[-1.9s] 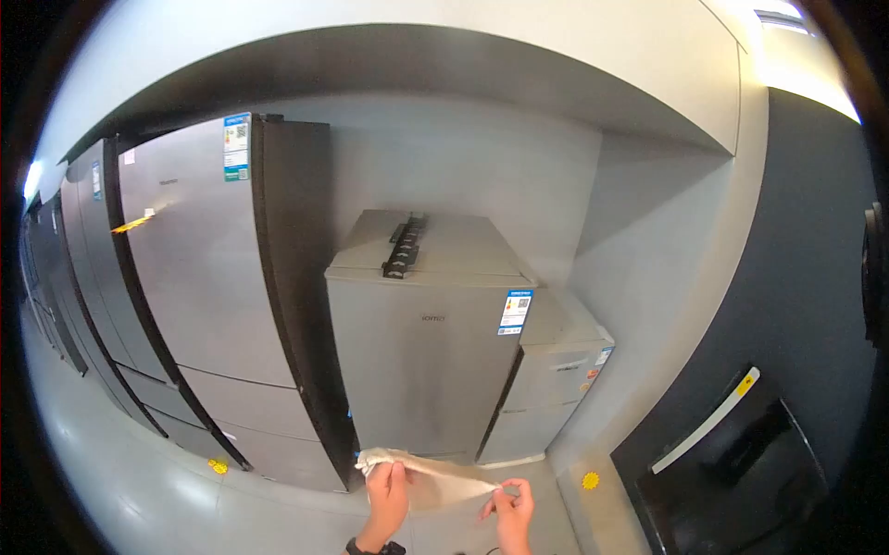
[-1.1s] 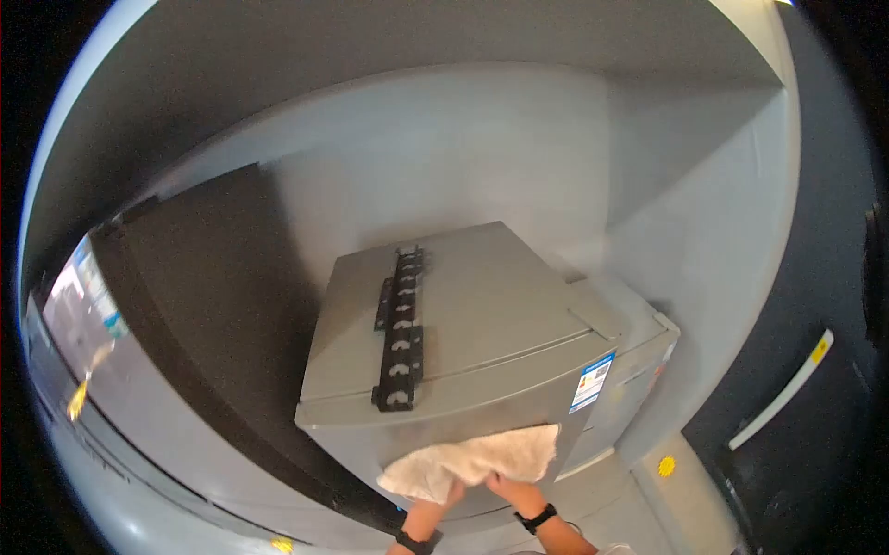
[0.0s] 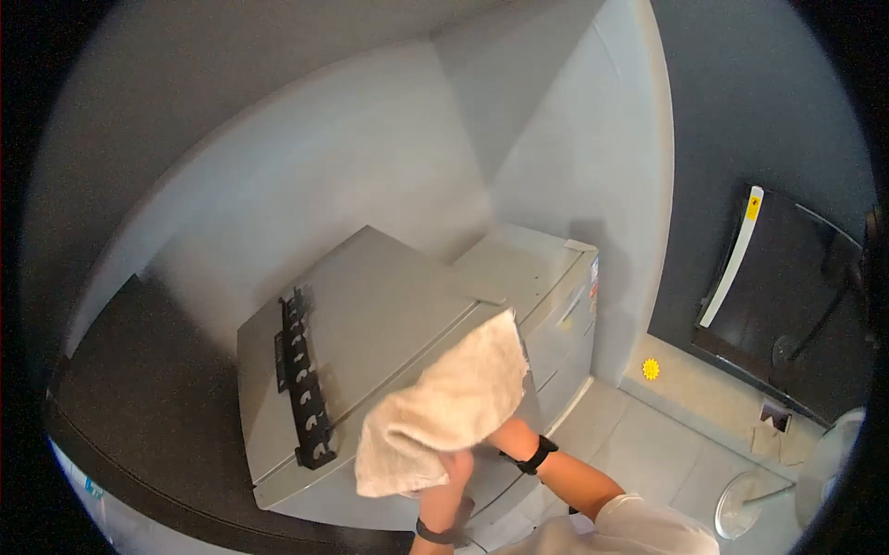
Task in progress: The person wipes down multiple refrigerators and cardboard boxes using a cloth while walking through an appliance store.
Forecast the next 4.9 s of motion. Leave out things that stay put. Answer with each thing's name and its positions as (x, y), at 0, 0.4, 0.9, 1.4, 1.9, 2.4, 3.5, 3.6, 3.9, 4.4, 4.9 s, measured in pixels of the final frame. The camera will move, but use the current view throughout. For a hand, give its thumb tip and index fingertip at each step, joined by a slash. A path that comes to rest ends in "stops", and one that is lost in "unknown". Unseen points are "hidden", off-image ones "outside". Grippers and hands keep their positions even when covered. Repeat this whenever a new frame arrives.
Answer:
beige cloth: (444, 407) (457, 389) (435, 450) (391, 489) (380, 516) (390, 521) (578, 341) (574, 323) (555, 298) (561, 277) (565, 276)
left hand: (441, 448)/(438, 435) (463, 429)/(456, 413) (437, 475)/(413, 462) (374, 506)/(348, 494) (339, 529)/(322, 518) (414, 528)/(391, 514) (565, 383)/(554, 357) (560, 350)/(550, 322) (567, 326)/(563, 305) (580, 301)/(566, 286) (571, 303)/(553, 293)
right hand: (453, 421)/(459, 377) (465, 398)/(466, 352) (457, 468)/(443, 435) (430, 508)/(413, 479) (424, 517)/(407, 501) (407, 510)/(402, 476) (574, 348)/(575, 324) (566, 335)/(563, 318) (550, 308)/(552, 296) (566, 278)/(565, 270) (569, 290)/(565, 284)

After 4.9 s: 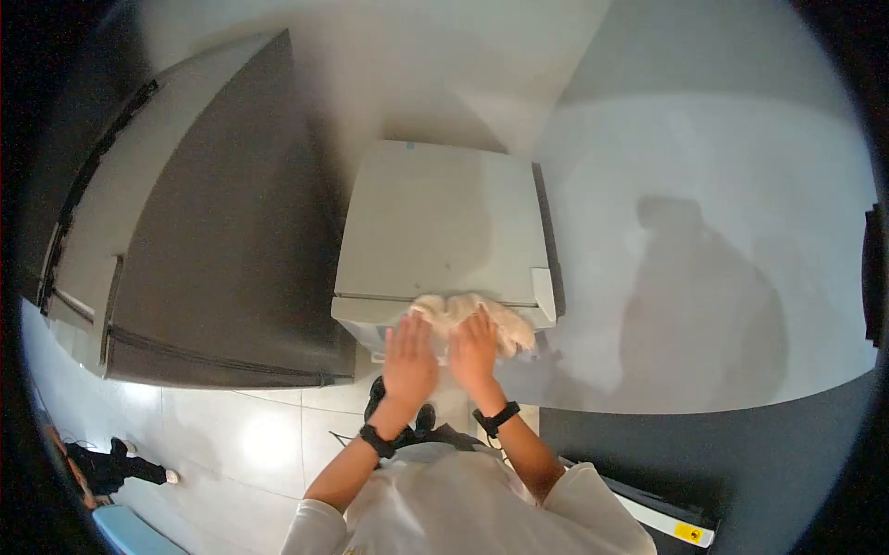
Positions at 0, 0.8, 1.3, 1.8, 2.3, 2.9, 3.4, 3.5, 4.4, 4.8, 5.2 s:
beige cloth: (469, 318) (461, 325) (394, 352) (174, 411) (106, 372) (53, 340) (45, 322) (41, 319) (46, 306) hidden hidden
left hand: (428, 354)/(424, 322) (434, 351)/(427, 335) (370, 393)/(367, 381) (158, 435)/(150, 429) (99, 389)/(95, 390) (56, 361)/(52, 351) (45, 333)/(44, 324) (43, 332)/(43, 323) (49, 315)/(44, 310) unknown
right hand: (454, 336)/(461, 323) (439, 347)/(440, 330) (397, 370)/(399, 360) (194, 426)/(178, 400) (124, 394)/(106, 375) (61, 356)/(52, 339) (47, 335)/(42, 323) (45, 334)/(39, 323) (50, 312)/(46, 304) unknown

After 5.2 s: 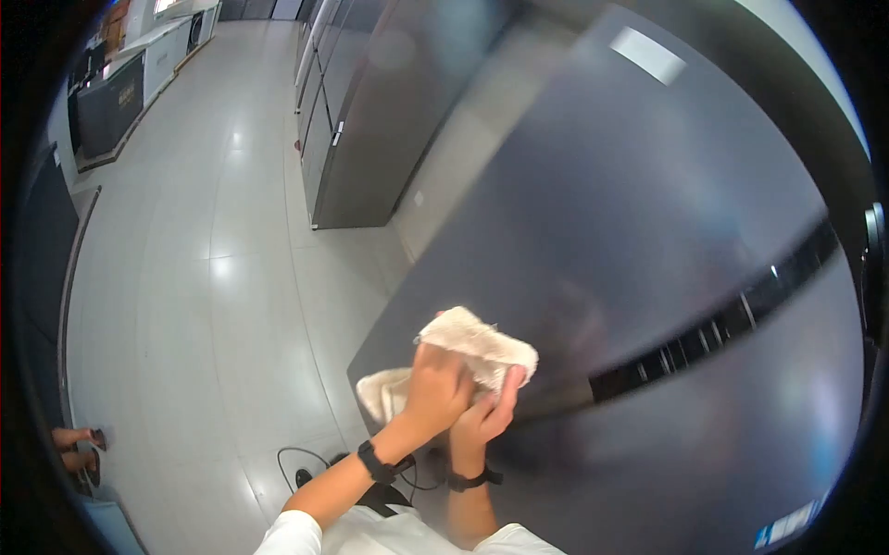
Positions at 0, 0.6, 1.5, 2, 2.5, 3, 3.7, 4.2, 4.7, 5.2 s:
beige cloth: (465, 350) (350, 96) (332, 27) (336, 21) (351, 20) (352, 32) (353, 22) (338, 26) (331, 29) (324, 34)
left hand: (469, 383)/(468, 350) (341, 108)/(341, 96) (320, 34)/(325, 30) (327, 15)/(332, 17) (338, 14)/(347, 11) (335, 31)/(350, 31) (336, 26)/(348, 20) (331, 26)/(334, 29) (329, 33)/(328, 34) (323, 30)/(324, 31)
right hand: (491, 403)/(514, 379) (356, 114)/(364, 102) (323, 25)/(330, 20) (330, 10)/(335, 4) (343, 8)/(352, 4) (345, 19)/(352, 15) (350, 23)/(356, 15) (333, 24)/(337, 19) (326, 27)/(323, 25) (322, 40)/(321, 41)

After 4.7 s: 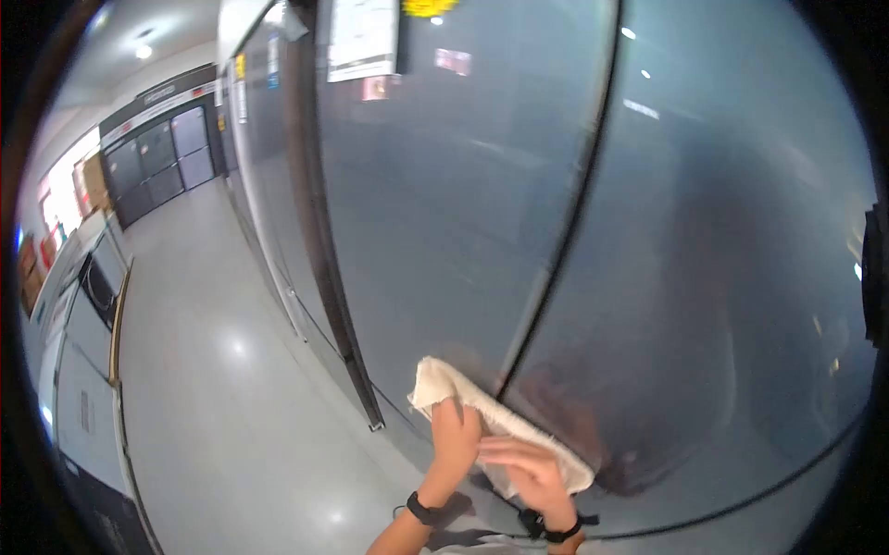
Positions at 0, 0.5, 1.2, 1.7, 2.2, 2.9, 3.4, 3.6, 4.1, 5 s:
beige cloth: (495, 420) (365, 332) (249, 273) (246, 246) (263, 208) (258, 196) (249, 174) (254, 159) (256, 162) (262, 94)
left hand: (476, 417)/(470, 416) (360, 330)/(359, 326) (228, 280)/(226, 270) (221, 235)/(223, 231) (264, 220)/(263, 214) (264, 204)/(267, 193) (256, 178)/(253, 161) (255, 166)/(257, 150) (256, 167)/(259, 143) (263, 96)/(259, 75)
right hand: (517, 470)/(495, 466) (397, 373)/(387, 367) (276, 264)/(274, 266) (271, 251)/(273, 255) (262, 214)/(268, 213) (253, 192)/(253, 192) (249, 176)/(250, 172) (252, 165)/(254, 162) (259, 165)/(263, 158) (260, 103)/(266, 90)

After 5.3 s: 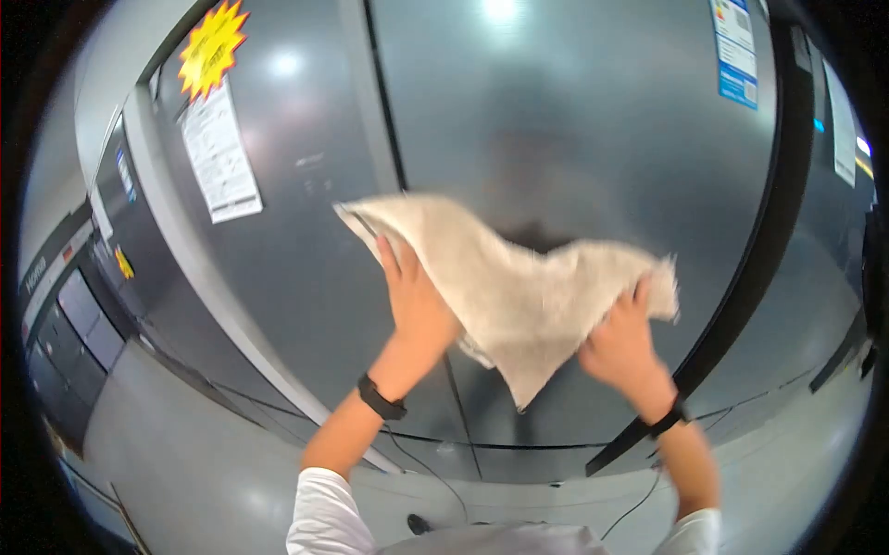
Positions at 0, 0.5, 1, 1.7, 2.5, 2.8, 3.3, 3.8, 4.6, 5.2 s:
beige cloth: (517, 294) (388, 333) (266, 352) (207, 343) (177, 326) (167, 336) (167, 321) (154, 299) (159, 277) (148, 246)
left hand: (481, 283)/(453, 224) (381, 331)/(338, 305) (274, 359)/(260, 345) (207, 340)/(198, 334) (166, 322)/(158, 318) (164, 338)/(161, 327) (167, 326)/(166, 312) (148, 297)/(146, 284) (154, 287)/(151, 268) (144, 258)/(140, 237)
right hand: (576, 333)/(568, 292) (411, 363)/(402, 318) (262, 370)/(266, 344) (197, 356)/(198, 347) (191, 359)/(188, 351) (169, 348)/(171, 342) (168, 325)/(170, 313) (163, 316)/(165, 306) (166, 296)/(173, 286) (155, 250)/(160, 238)

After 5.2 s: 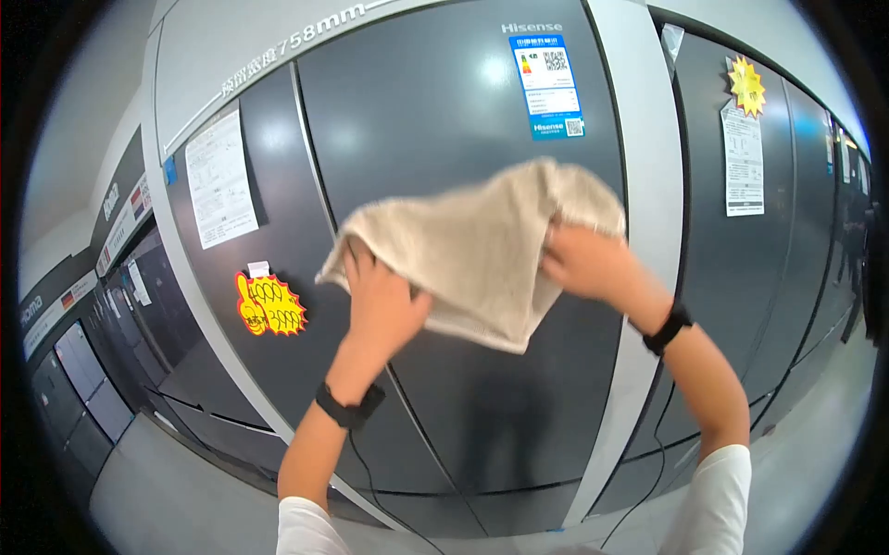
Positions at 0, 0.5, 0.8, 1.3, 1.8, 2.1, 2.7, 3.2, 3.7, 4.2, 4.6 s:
beige cloth: (475, 254) (485, 197) (476, 134) (477, 239) (383, 386) (333, 445) (256, 485) (192, 447) (159, 432) (136, 410) (129, 403)
left hand: (432, 283)/(416, 237) (454, 216)/(429, 156) (437, 149)/(398, 105) (413, 288)/(397, 256) (375, 396)/(345, 374) (345, 452)/(325, 432) (260, 477)/(256, 469) (182, 452)/(184, 449) (158, 428)/(155, 425) (134, 410)/(129, 409) (126, 392)/(125, 393)
right hand: (545, 255)/(538, 238) (553, 195)/(552, 180) (531, 110)/(533, 85) (518, 244)/(508, 209) (403, 403)/(399, 376) (334, 451)/(328, 423) (251, 479)/(251, 470) (206, 452)/(207, 448) (158, 432)/(159, 430) (137, 415)/(139, 412) (131, 407)/(133, 405)

